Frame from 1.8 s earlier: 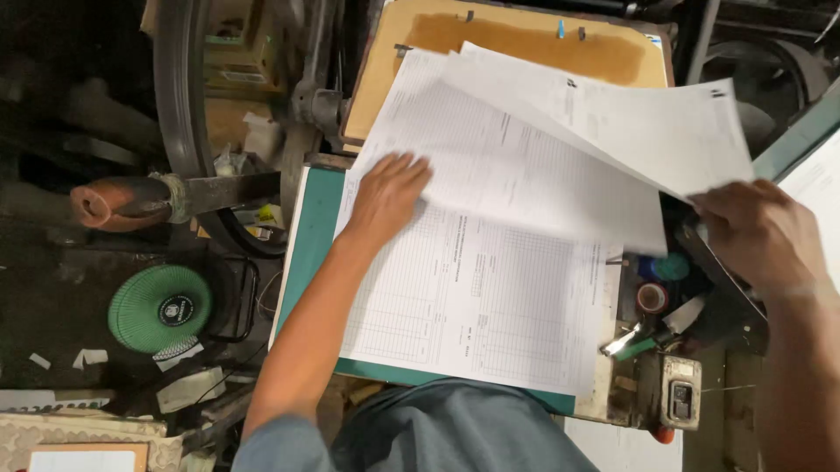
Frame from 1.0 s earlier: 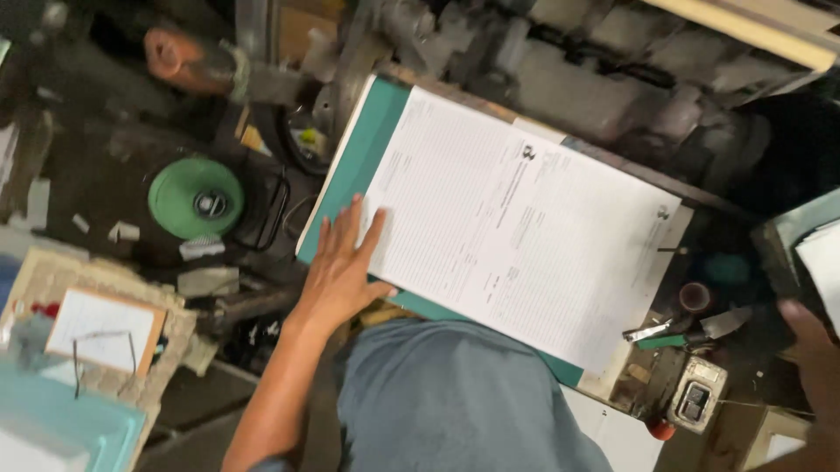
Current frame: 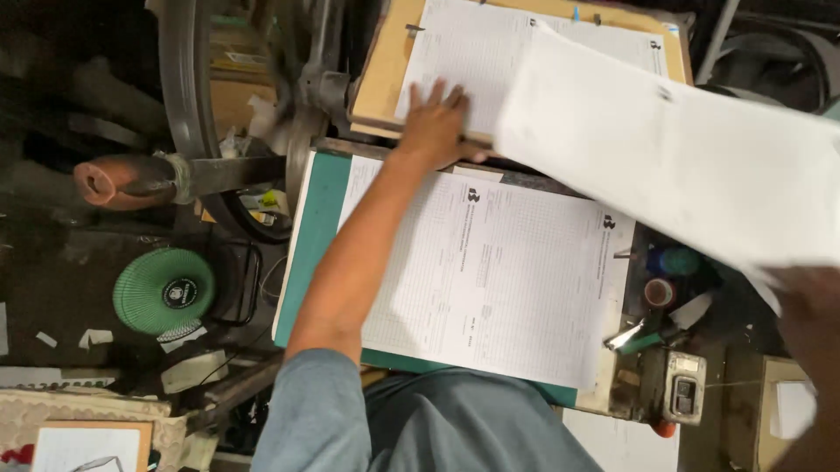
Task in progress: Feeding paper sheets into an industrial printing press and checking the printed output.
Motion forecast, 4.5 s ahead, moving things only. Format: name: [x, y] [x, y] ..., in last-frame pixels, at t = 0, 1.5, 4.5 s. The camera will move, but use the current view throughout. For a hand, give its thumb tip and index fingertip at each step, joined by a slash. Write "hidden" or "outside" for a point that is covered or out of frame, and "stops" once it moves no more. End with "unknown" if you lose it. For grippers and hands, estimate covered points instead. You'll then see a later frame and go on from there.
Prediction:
printed form sheet: [486, 66] [535, 297] hidden
left hand: [477, 163]/[477, 102] [712, 345]/[793, 313] unknown
right hand: [758, 257]/[752, 253] [822, 336]/[828, 317] [826, 347]/[824, 337]

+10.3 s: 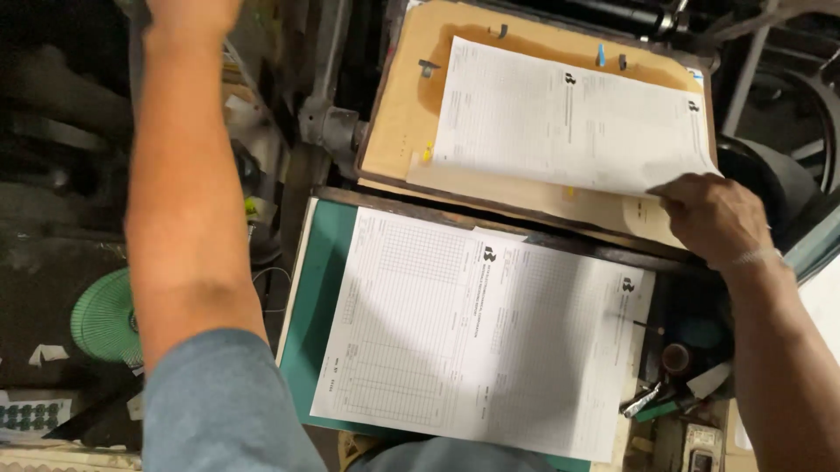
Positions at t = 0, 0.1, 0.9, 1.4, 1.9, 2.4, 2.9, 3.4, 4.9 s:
printed form sheet: [571, 125] [567, 109] hidden hidden [552, 229] [508, 377] outside outside hidden
printed form sheet: hidden hidden outside outside [754, 285] [585, 139] hidden hidden [509, 422]
printed form sheet: hidden hidden hidden hidden outside outside outside [824, 416] hidden
right hand: [669, 201]/[655, 191] [647, 191]/[634, 179] outside outside unknown

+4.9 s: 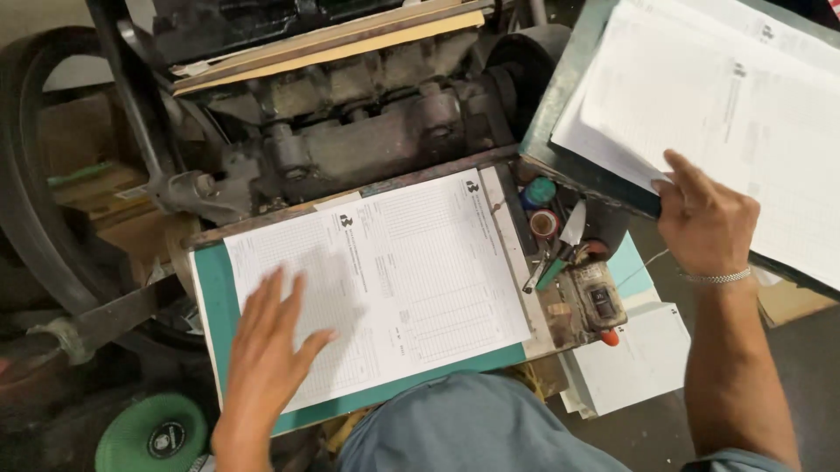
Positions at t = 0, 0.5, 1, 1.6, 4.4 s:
printed form sheet: hidden hidden [358, 204] [371, 283] hidden
printed form sheet: [722, 131] [604, 154] [368, 97] [317, 64] [317, 64]
left hand: [335, 337]/[293, 280] [470, 196]/[472, 192] [270, 291]/[273, 262] [309, 406]/[262, 360] [91, 285]/[58, 277]
right hand: [654, 184]/[665, 158] [652, 236]/[639, 222] [493, 113]/[491, 113] [473, 172]/[466, 128] [643, 172]/[635, 176]

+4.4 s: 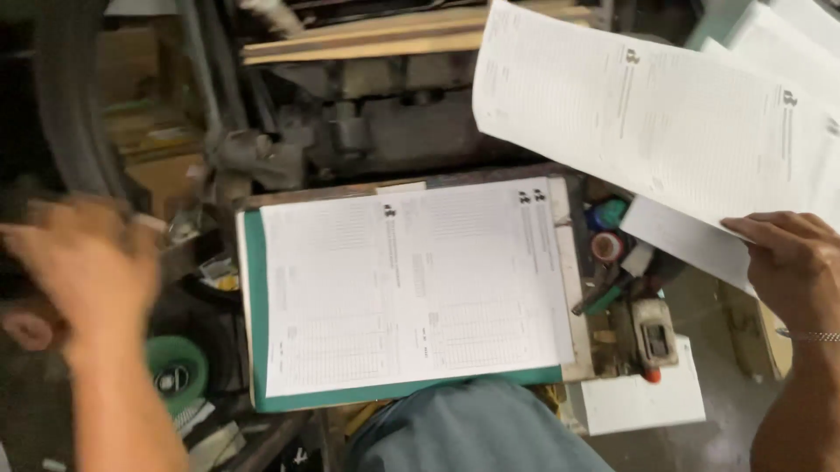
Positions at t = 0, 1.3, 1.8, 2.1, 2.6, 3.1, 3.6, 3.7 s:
printed form sheet: [643, 125] hidden hidden [438, 70] [390, 228] [408, 278] stops
printed form sheet: hidden outside outside [647, 144] [419, 64] hidden hidden hidden
printed form sheet: hidden hidden hidden [629, 203] [629, 203] [629, 203] [801, 247] [791, 245]
left hand: [141, 234]/[110, 219] [382, 308]/[360, 268] [756, 248]/[743, 246] [519, 174]/[516, 129] [319, 304]/[321, 272] [333, 368]/[292, 311] [498, 291]/[503, 231] [620, 302]/[664, 275]
right hand: [747, 231]/[734, 233] [744, 267]/[765, 233] [819, 297]/[812, 281] unknown

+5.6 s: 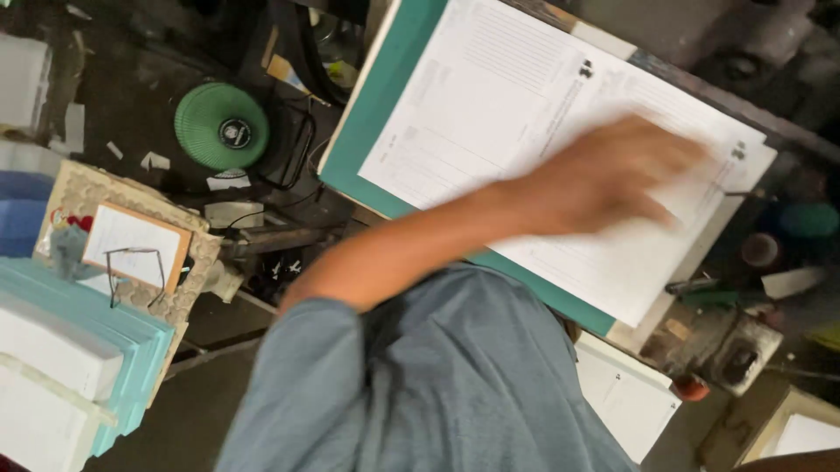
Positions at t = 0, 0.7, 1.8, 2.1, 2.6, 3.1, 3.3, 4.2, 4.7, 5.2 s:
printed form sheet: hidden outside [584, 182] [584, 182] [584, 182] hidden hidden hidden hidden hidden
printed form sheet: hidden hidden hidden hidden outside [517, 211] [512, 209] [537, 241] [537, 241] hidden
printed form sheet: hidden hidden outside outside outside outside outside [690, 37] [662, 83] [535, 203]
left hand: [668, 224]/[706, 174] [547, 23]/outside [451, 217]/[445, 125] outside [575, 40]/outside [397, 212]/[417, 180] [409, 258]/[404, 181] [807, 221]/outside [525, 86]/[558, 66] [419, 255]/[420, 174]

